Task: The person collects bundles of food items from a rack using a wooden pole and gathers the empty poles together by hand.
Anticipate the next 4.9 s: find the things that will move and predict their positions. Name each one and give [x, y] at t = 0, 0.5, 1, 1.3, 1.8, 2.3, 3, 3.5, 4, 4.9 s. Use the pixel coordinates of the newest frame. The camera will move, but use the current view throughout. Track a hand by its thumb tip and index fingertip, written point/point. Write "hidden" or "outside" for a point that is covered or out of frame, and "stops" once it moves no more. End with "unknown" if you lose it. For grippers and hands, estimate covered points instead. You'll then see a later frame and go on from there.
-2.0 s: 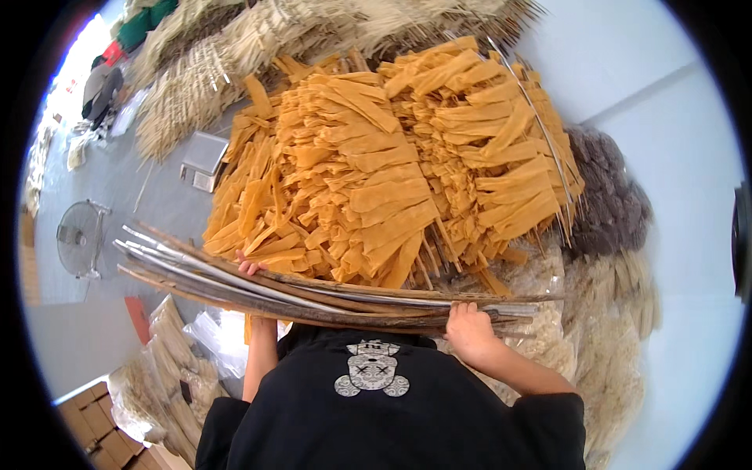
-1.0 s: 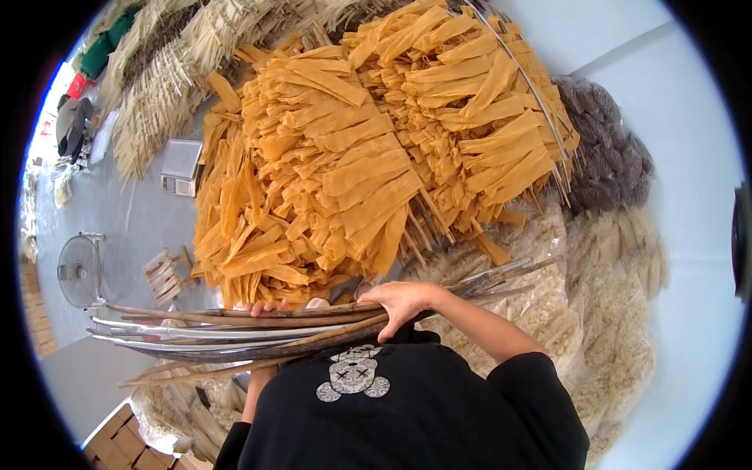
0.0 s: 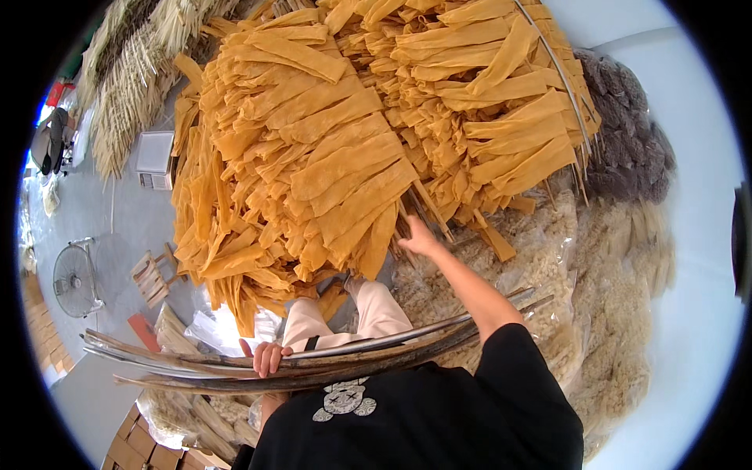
bundle of wooden and metal poles: [323, 367] [332, 366] [330, 365] [327, 364] [321, 367] [307, 376] [261, 383] [251, 375] [247, 364] [258, 356]
pair of poles, pale bamboo and dark wood: [392, 136] [392, 136] [378, 119] [389, 116] [376, 115] [357, 119] [349, 92] [351, 103] [358, 135] [372, 107]
bunch of orange dried tofu strips: [344, 153] [344, 153] [344, 153] [337, 141] [322, 149] [292, 160] [273, 157] [267, 162] [270, 203] [223, 169]
left hand: [241, 340]/[256, 373] [256, 355]/[270, 380] [257, 353]/[271, 376] [256, 354]/[269, 377] [258, 358]/[271, 380] [256, 361]/[268, 382] [244, 353]/[255, 377] [223, 340]/[231, 368] [218, 321]/[223, 351] [227, 317]/[230, 347]
right hand: [396, 244]/[407, 217] [409, 218]/[428, 194] [402, 227]/[424, 201] [412, 225]/[426, 207] [404, 229]/[425, 217] [396, 232]/[395, 231] [402, 206]/[406, 200] [424, 207]/[431, 185] [472, 242]/[477, 201] [657, 230]/[644, 162]

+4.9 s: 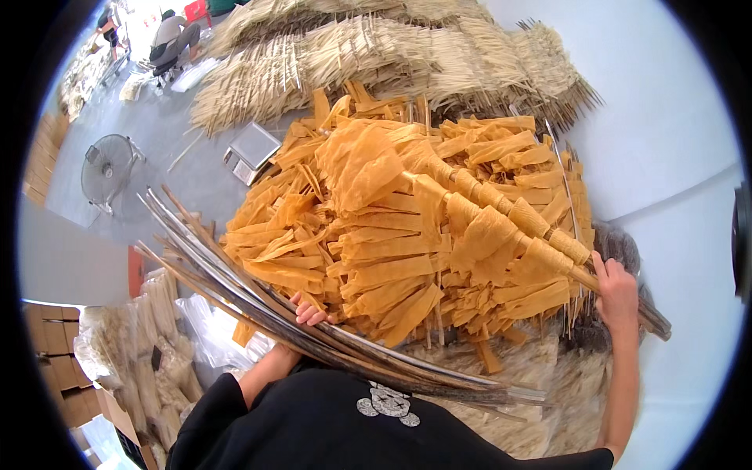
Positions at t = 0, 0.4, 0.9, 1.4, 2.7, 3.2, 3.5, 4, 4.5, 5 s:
bundle of wooden and metal poles: [310, 338] [308, 340] [311, 343] [307, 338] [285, 332] [294, 329] [294, 328] [306, 324] [319, 331] [319, 347]
pair of poles, pale bamboo and dark wood: [496, 213] [491, 218] [480, 216] [471, 158] hidden hidden hidden [411, 214] [307, 340] [299, 356]
bunch of orange dried tofu strips: [441, 197] [420, 215] [389, 179] [385, 153] hidden [301, 221] stops
left hand: [301, 295]/[293, 316] [298, 295]/[291, 317] [301, 294]/[295, 316] [279, 296]/[275, 317] [270, 287]/[262, 309] [287, 279]/[275, 299] [291, 280]/[281, 299] [301, 276]/[296, 293] [268, 281]/[281, 270] [281, 292]/[280, 312]
right hand: [606, 289]/[597, 253] [635, 245]/[625, 211] [608, 199]/[593, 167] [646, 61]/[618, 21] unknown

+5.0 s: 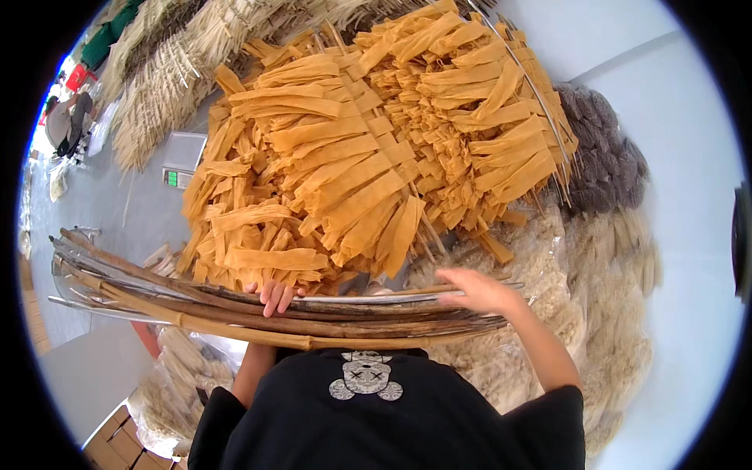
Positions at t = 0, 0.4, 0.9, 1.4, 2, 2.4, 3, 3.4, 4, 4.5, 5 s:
bundle of wooden and metal poles: [315, 320] [343, 325] [357, 328] [347, 332] [334, 335] [304, 331] [291, 327] [287, 325] [288, 322] [288, 324] [293, 318]
pair of poles, pale bamboo and dark wood: [300, 337] [326, 341] [344, 343] hidden hidden hidden hidden hidden hidden hidden hidden
pair of brown wooden poles: [378, 143] [378, 143] [385, 147] [373, 148] [372, 132] [349, 123] [359, 127] [379, 64] [394, 1] outside [475, 3]
bunch of orange dried tofu strips: [336, 162] [336, 162] [336, 162] [334, 171] [330, 155] [307, 151] [295, 170] [309, 147] [271, 132] [233, 182] [220, 215]
left hand: [255, 283]/[261, 304] [289, 291]/[295, 309] [309, 304]/[316, 316] [300, 312]/[309, 327] [287, 308]/[294, 328] [264, 297]/[270, 323] [257, 285]/[262, 311] [253, 286]/[256, 313] [253, 282]/[256, 311] [252, 284]/[256, 312] [259, 276]/[259, 306]
right hand: [442, 302]/[439, 274] [425, 246]/[426, 227] [423, 247]/[422, 227] [403, 248]/[410, 238] [426, 224]/[429, 217] [451, 216]/[454, 202] [485, 142]/[483, 132] [511, 24]/[498, 16] outside unknown

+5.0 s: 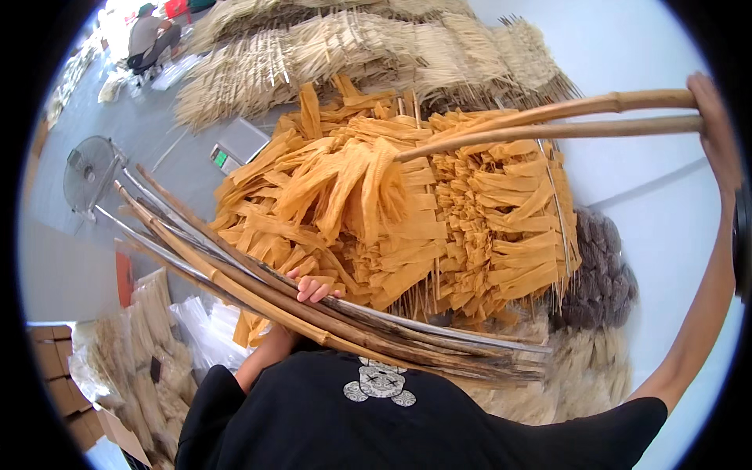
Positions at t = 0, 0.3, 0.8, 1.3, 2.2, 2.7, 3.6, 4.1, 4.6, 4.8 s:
bundle of wooden and metal poles: [320, 320] [323, 315] [314, 320] [320, 320] [319, 323] [332, 334] [314, 368] [317, 394] [257, 397] [231, 401]
pair of brown wooden poles: [541, 122] [532, 118] [492, 88] [492, 129] [517, 141] [486, 101] [295, 350] [303, 384] [238, 384] [214, 389]
bunch of orange dried tofu strips: [347, 188] [344, 187] [331, 185] [334, 186] [318, 185] stops
left hand: [302, 270]/[295, 295] [309, 269]/[302, 291] [295, 272]/[292, 295] [287, 275]/[285, 298] [309, 271]/[302, 294] [316, 283]/[315, 310] [292, 357]/[300, 337] [284, 391]/[284, 380] [236, 387]/[232, 374] [214, 392]/[209, 381]
right hand: [707, 110]/[691, 85] [672, 95]/[652, 68] [542, 65]/[531, 64] [448, 146]/[445, 141] [696, 166]/[694, 146] [642, 182]/[643, 178] [387, 358]/[362, 331] [377, 374]/[343, 353] [314, 377]/[280, 355] [279, 382]/[237, 363]

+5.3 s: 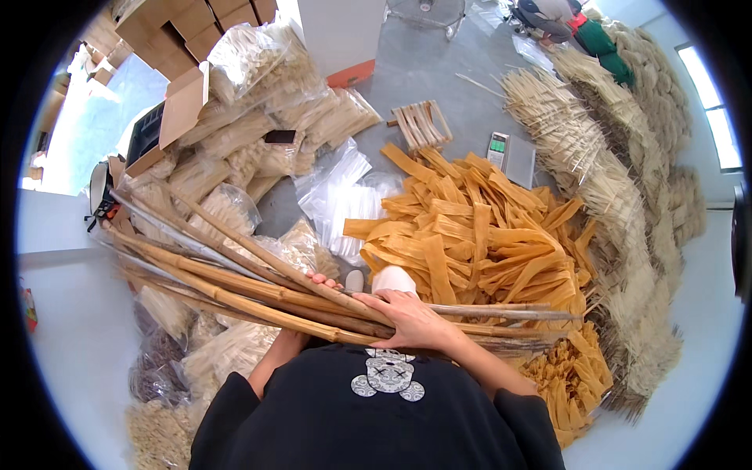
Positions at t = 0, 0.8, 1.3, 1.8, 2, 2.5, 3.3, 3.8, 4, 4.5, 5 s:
bundle of wooden and metal poles: [335, 316] [339, 273] [358, 166] [375, 99] [373, 88] [375, 55] [394, 28] [419, 26] [440, 24] [479, 23] [487, 21]
pair of brown wooden poles: [335, 300] [333, 266] hidden hidden hidden hidden hidden hidden hidden hidden hidden
left hand: [298, 279]/[308, 274] [276, 249]/[278, 245] [303, 157]/[305, 148] [314, 97]/[317, 84] [306, 88]/[313, 69] [304, 50]/[312, 35] [319, 13]/[328, 4] [352, 4]/outside outside outside outside
right hand: [375, 345]/[360, 293] [357, 302]/[333, 252] [387, 181]/[363, 146] [393, 95]/[376, 80] [387, 83]/[369, 67] [378, 48]/[361, 37] [376, 22]/[358, 10] [391, 19]/[373, 6] [419, 17]/[400, 4] [473, 17]/[451, 4] [475, 10]/[458, 4]

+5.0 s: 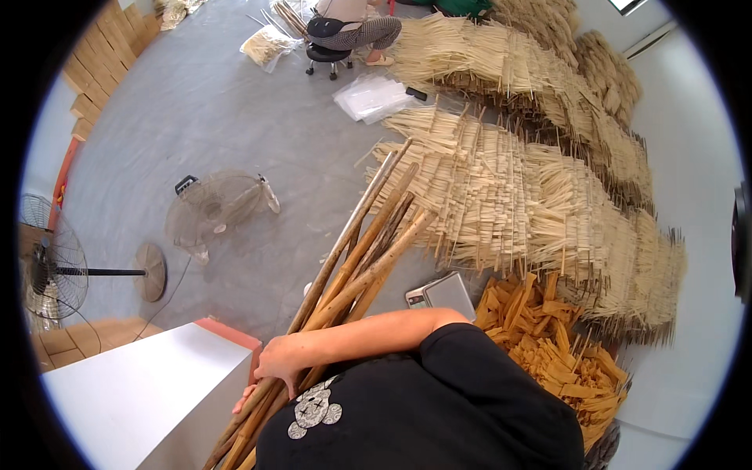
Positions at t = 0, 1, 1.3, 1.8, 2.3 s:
bundle of wooden and metal poles: [308, 336] [303, 290] [329, 277] [345, 269] [304, 221]
left hand: [220, 382]/[217, 374] [222, 333]/[220, 325] [244, 323]/[243, 314] [286, 307]/[285, 297] [263, 262]/[260, 251]
right hand: [298, 400]/[267, 379] [282, 353]/[264, 333] [326, 323]/[298, 297] [368, 274]/[329, 255] [336, 210]/[293, 205]

